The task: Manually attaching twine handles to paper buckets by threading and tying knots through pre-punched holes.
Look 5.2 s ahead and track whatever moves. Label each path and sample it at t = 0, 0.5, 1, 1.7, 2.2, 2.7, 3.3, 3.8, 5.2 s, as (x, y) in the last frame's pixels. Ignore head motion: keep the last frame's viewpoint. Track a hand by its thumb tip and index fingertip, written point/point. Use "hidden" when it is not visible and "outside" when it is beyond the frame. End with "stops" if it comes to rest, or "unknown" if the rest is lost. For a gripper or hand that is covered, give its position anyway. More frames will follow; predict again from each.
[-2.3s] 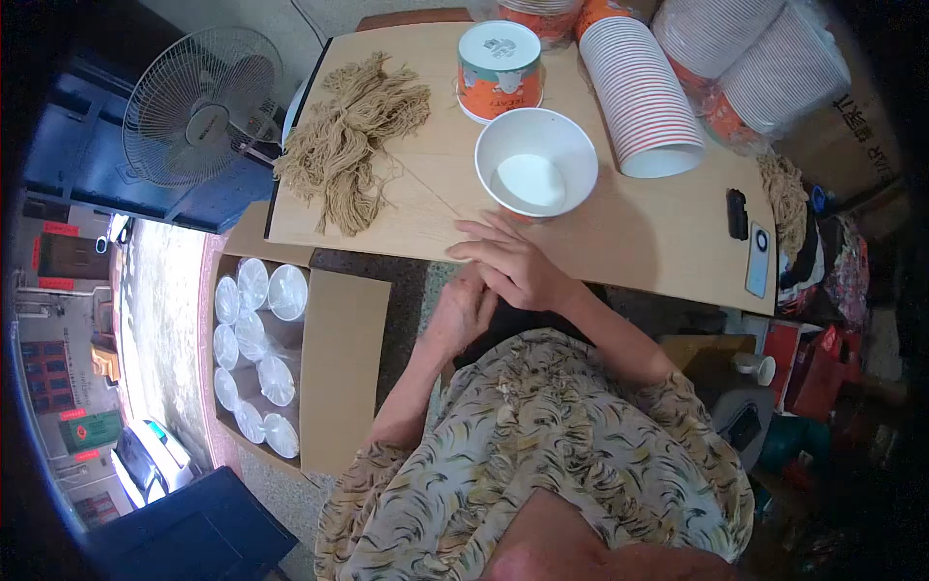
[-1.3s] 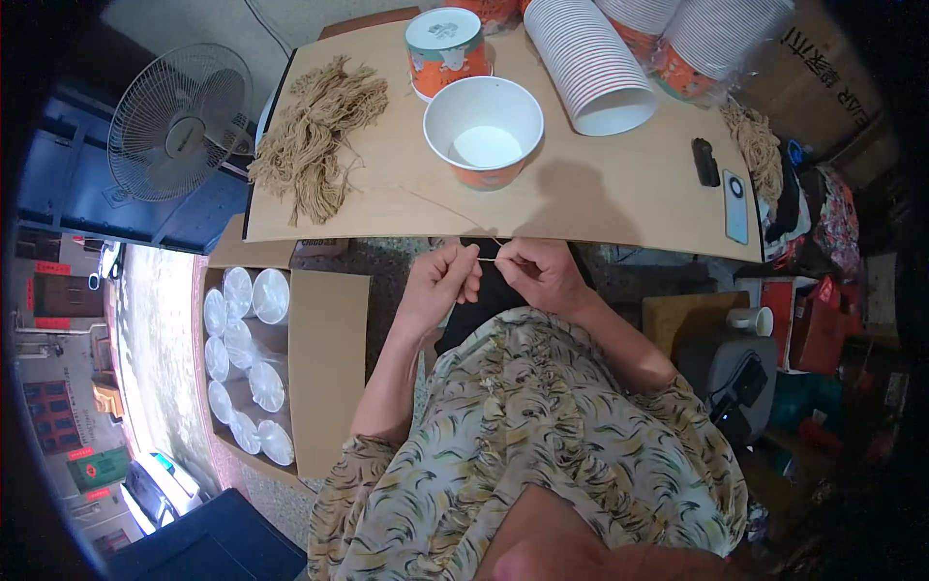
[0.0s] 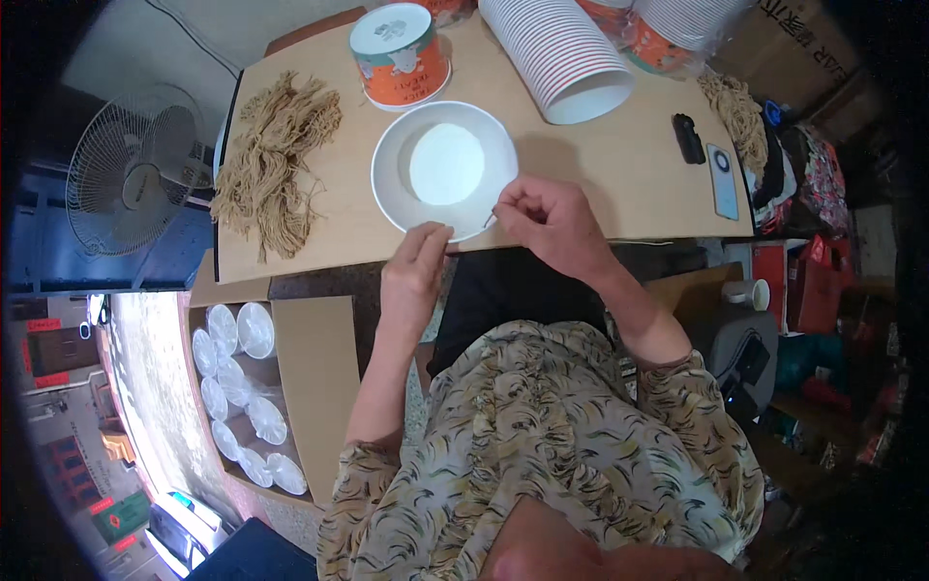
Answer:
orange paper bucket with white interior: (444, 170) (463, 191) (467, 191) (473, 186) (439, 169) (441, 164) (430, 148) stops
single piece of tan twine: (492, 218) (480, 244) (480, 243) (478, 244) (495, 234) (476, 245) (510, 213) (518, 210) (486, 204)
left hand: (440, 251)/(447, 230) (451, 272)/(458, 253) (454, 266)/(460, 252) (456, 265)/(472, 248) (447, 250)/(466, 229) (446, 240)/(463, 223) (499, 214)/(498, 222) (499, 197)/(488, 223) (470, 221)/(477, 212)
right hand: (502, 211)/(504, 214) (484, 236)/(491, 242) (485, 238)/(493, 242) (485, 240)/(493, 242) (518, 221)/(513, 215) (483, 252)/(483, 258) (520, 239)/(523, 244) (528, 217)/(528, 202) (500, 188)/(500, 194)

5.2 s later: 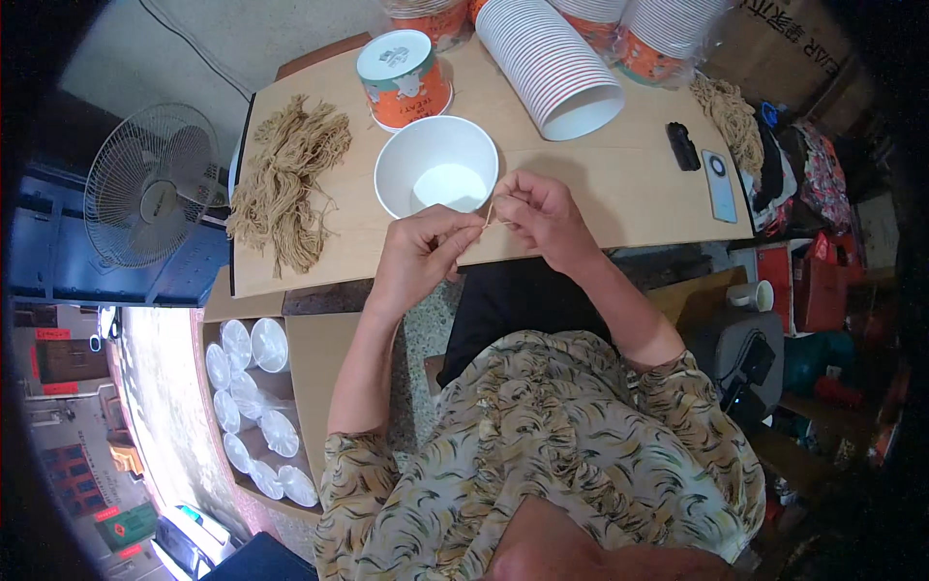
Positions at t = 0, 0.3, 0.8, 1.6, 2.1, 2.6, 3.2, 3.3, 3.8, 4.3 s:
single piece of tan twine: (488, 216) (482, 221) (479, 224) (477, 213) (477, 217) (484, 218) (483, 233) (482, 234) (486, 239) (486, 244)
right hand: (499, 201)/(500, 207) (487, 209)/(488, 214) (482, 217)/(484, 225) (482, 230)/(487, 217) (485, 223)/(485, 224) (491, 217)/(487, 225) (491, 225)/(485, 225) (489, 228)/(482, 227) (491, 237)/(492, 241) (486, 230)/(483, 232)

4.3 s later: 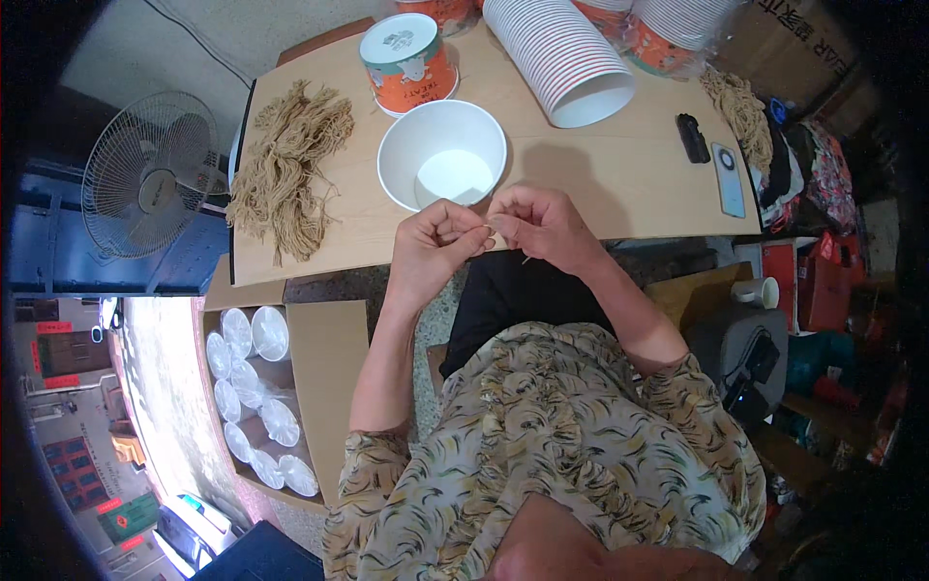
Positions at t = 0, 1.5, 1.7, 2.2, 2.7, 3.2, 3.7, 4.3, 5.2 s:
orange paper bucket with white interior: (441, 155) (441, 155) (441, 155) (451, 161) (392, 157) (392, 157) (392, 157) (392, 157) (426, 183)
single piece of tan twine: (492, 232) (507, 216) (521, 228) (551, 214) (517, 154) (524, 246) (493, 215) (482, 190) (446, 164)
left hand: (482, 232)/(479, 227) (494, 229)/(496, 220) (497, 233)/(496, 225) (476, 226)/(468, 213) (529, 224)/(527, 198) (488, 278)/(490, 278) (493, 280)/(489, 273) (436, 263)/(436, 254) (427, 254)/(430, 240)
right hand: (493, 218)/(489, 220) (517, 217)/(522, 216) (539, 232)/(548, 233) (612, 226)/(610, 227) (590, 175)/(573, 162) (553, 206)/(548, 190) (509, 276)/(511, 273) (524, 231)/(520, 235) (453, 198)/(461, 202)

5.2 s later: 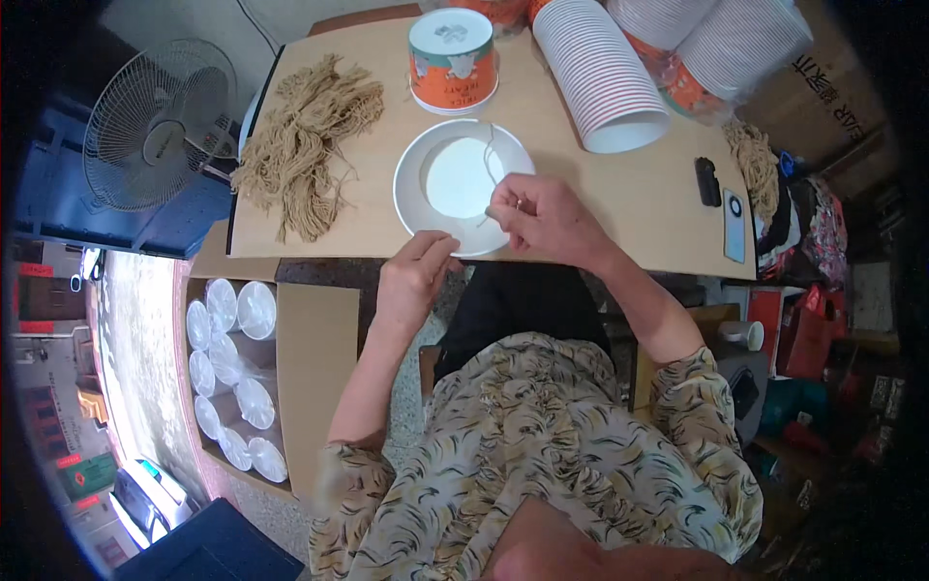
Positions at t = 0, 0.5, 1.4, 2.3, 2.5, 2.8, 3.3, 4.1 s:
orange paper bucket with white interior: (463, 186) (470, 207) (470, 203) (448, 186) (446, 186) (448, 183) (443, 177) (464, 172)
single piece of tan twine: (488, 171) (482, 196) (484, 194) (437, 183) (433, 183) (441, 182) (447, 178) (476, 175)
left hand: (448, 257)/(454, 243) (457, 274)/(462, 264) (453, 276)/(464, 255) (457, 249)/(475, 235) (459, 249)/(477, 235) (464, 245)/(473, 232) (461, 233)/(473, 223) (477, 232)/(477, 226)
right hand: (490, 206)/(495, 212) (484, 249)/(492, 251) (478, 249)/(490, 253) (475, 247)/(470, 244) (473, 245)/(473, 242) (482, 252)/(486, 251) (503, 252)/(486, 244) (507, 236)/(510, 234)

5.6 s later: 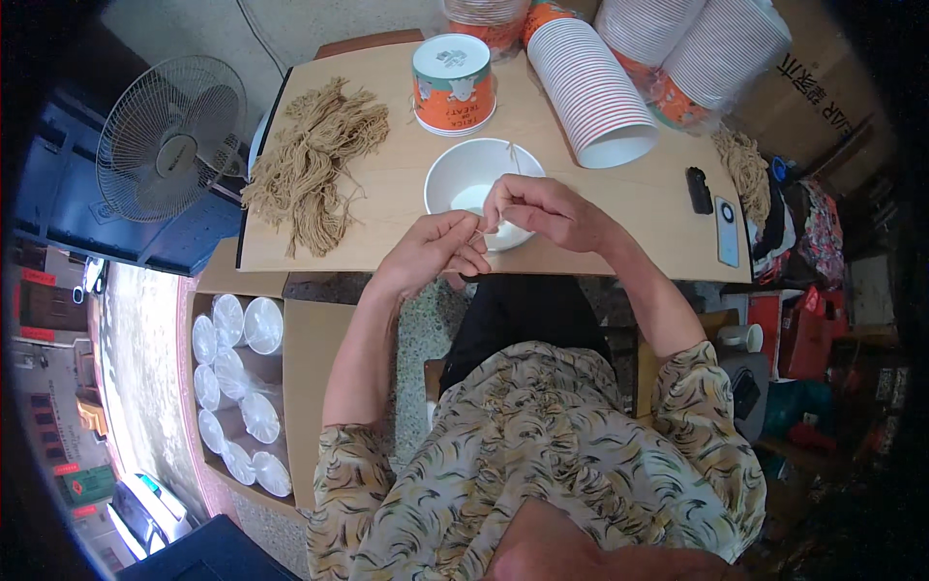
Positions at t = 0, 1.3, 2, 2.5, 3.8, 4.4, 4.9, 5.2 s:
orange paper bucket with white interior: (483, 192) (492, 194) (497, 195) (498, 196) (505, 204) (508, 208) (517, 209) (521, 211)
single piece of tan twine: (488, 225) (488, 215) (485, 219) (482, 226) (487, 222) (489, 232) (496, 237) (506, 232)
left hand: (471, 220)/(488, 235) (477, 227)/(480, 222) (475, 227)/(472, 220) (467, 223)/(469, 216) (482, 227)/(482, 223) (483, 231)/(483, 227) (484, 237)/(482, 233) (484, 236)/(481, 234)
right hand: (507, 214)/(513, 220) (490, 204)/(493, 208) (487, 210)/(490, 215) (495, 237)/(496, 220) (494, 221)/(492, 226) (495, 229)/(489, 227) (504, 236)/(500, 237) (505, 226)/(496, 224)

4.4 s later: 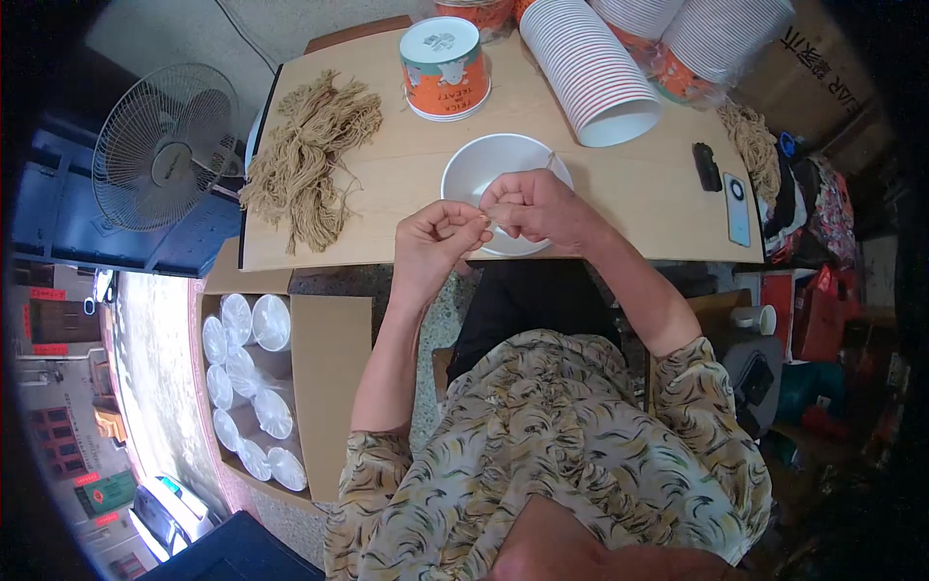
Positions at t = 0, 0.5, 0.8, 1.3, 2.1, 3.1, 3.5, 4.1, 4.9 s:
orange paper bucket with white interior: (507, 192) (515, 193) (519, 194) (521, 194) (520, 191) (489, 92) (447, 15) (450, 13) (439, 70)
left hand: (481, 217)/(481, 213) (482, 223)/(480, 219) (483, 222)/(479, 220) (485, 220)/(482, 219) (488, 224)/(491, 220) (406, 146)/(417, 124) (383, 64)/(395, 51) (371, 32)/(394, 29) (478, 133)/(475, 131)
right hand: (494, 214)/(487, 213) (503, 222)/(499, 222) (504, 211)/(494, 209) (498, 205)/(494, 206) (514, 208)/(517, 206) (570, 169)/(564, 15) (502, 71)/outside (447, 11)/outside (415, 75)/(424, 21)

